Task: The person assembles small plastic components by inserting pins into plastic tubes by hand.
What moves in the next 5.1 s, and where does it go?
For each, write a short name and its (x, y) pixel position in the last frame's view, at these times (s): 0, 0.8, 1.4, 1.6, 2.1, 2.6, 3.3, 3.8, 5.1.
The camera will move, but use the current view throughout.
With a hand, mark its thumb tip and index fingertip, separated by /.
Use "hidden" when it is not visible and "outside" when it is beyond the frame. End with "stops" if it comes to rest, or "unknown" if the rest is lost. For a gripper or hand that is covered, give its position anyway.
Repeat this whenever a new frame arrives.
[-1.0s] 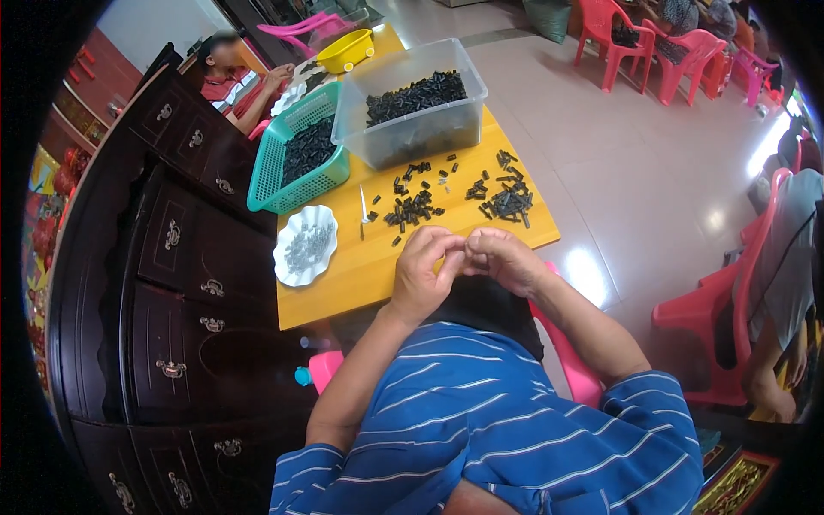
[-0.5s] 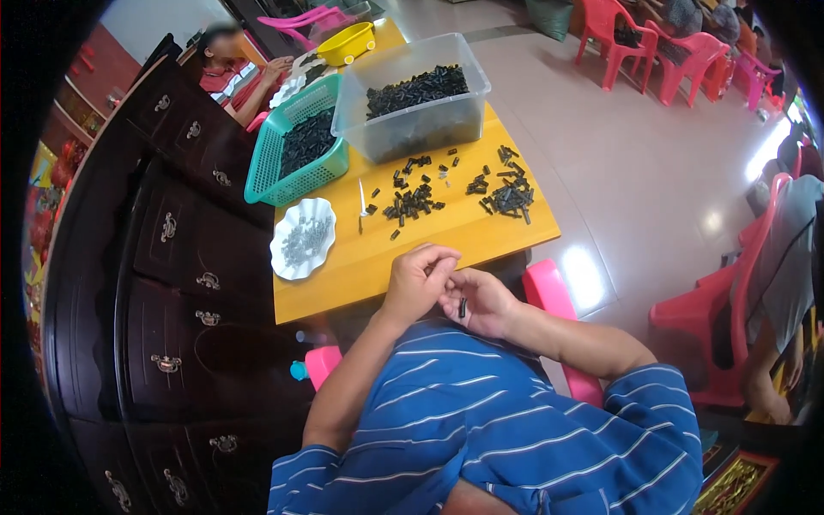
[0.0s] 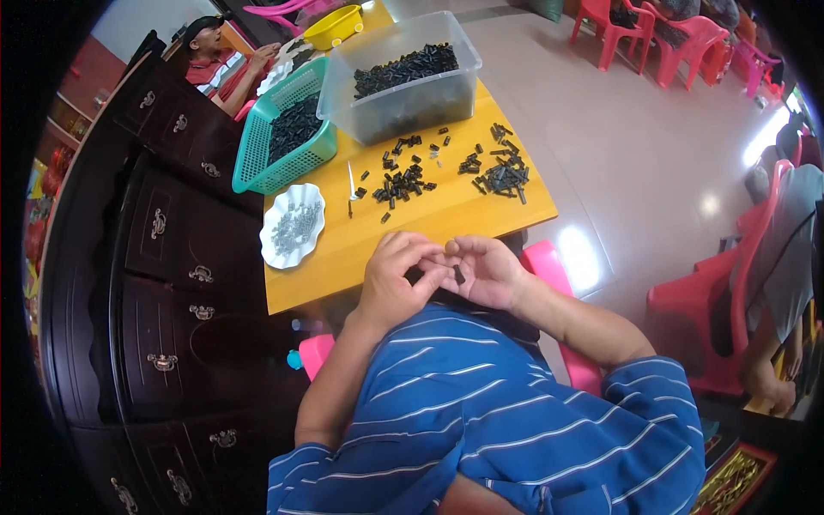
small black plastic tube: (458, 274) (463, 269) (466, 265) (467, 264) (462, 261) (445, 234) (439, 245) (440, 261) (438, 259)
left hand: (438, 267)/(437, 249) (457, 277)/(456, 257) (464, 273)/(460, 252) (462, 271)/(462, 252) (456, 266)/(455, 258) (441, 242)/(438, 235) (431, 250)/(430, 240) (435, 267)/(436, 254) (429, 254)/(431, 249)
right hand: (459, 239)/(455, 248) (464, 230)/(461, 241) (466, 227)/(463, 239) (467, 225)/(465, 236) (468, 224)/(467, 234) (451, 242)/(443, 256) (458, 232)/(450, 240) (448, 254)/(443, 263) (443, 253)/(440, 262)

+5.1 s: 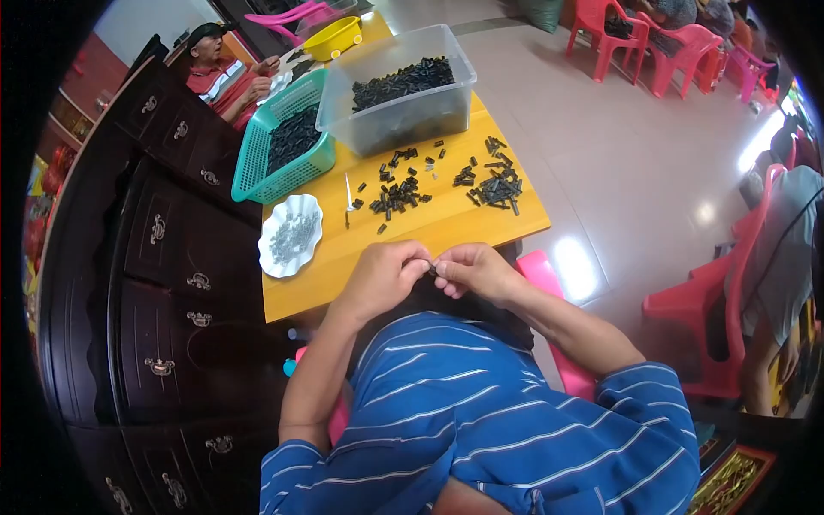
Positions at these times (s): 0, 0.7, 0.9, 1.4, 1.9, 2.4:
left hand: (424, 264)/(426, 259) (426, 257)/(428, 253) (426, 255)/(428, 250) (438, 270)/(429, 241) (438, 270)/(433, 249) (436, 266)/(432, 252)
right hand: (438, 263)/(435, 272) (437, 262)/(433, 271) (438, 258)/(433, 266) (440, 254)/(434, 259) (444, 254)/(441, 259) (445, 248)/(440, 256)

